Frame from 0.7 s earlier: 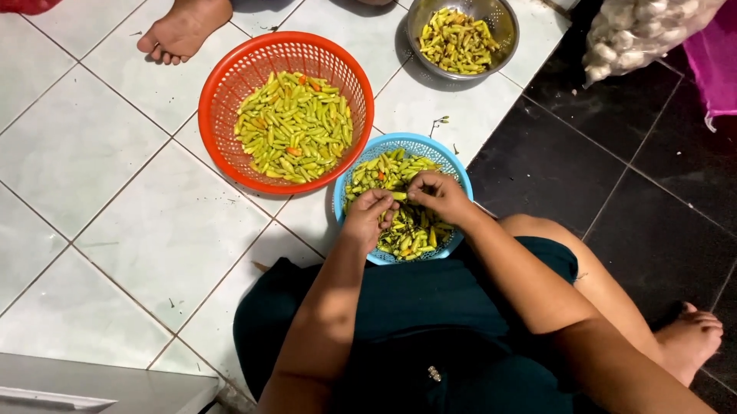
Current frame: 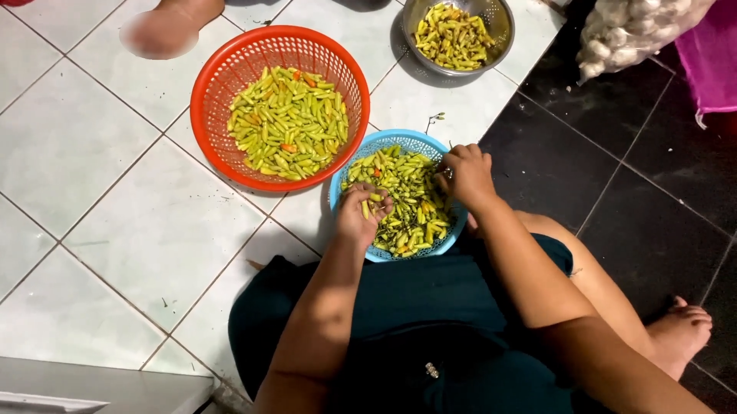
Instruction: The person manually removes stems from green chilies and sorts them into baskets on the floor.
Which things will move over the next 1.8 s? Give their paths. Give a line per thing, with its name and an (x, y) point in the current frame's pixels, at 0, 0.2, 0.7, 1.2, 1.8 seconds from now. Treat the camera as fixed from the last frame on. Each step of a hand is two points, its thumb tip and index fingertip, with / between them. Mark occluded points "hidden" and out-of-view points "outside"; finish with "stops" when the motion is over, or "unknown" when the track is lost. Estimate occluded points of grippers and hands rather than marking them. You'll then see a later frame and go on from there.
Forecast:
green chili: (373, 199) (373, 204) (385, 213) hidden hidden
left hand: (368, 189)/(369, 188) (370, 187)/(374, 188) (393, 193)/(395, 192) (396, 195)/(398, 194) (399, 196)/(400, 195)
right hand: (440, 178)/(444, 171) (433, 184)/(438, 180) (412, 194)/(416, 189) (412, 182)/(418, 184) (417, 185)/(424, 187)

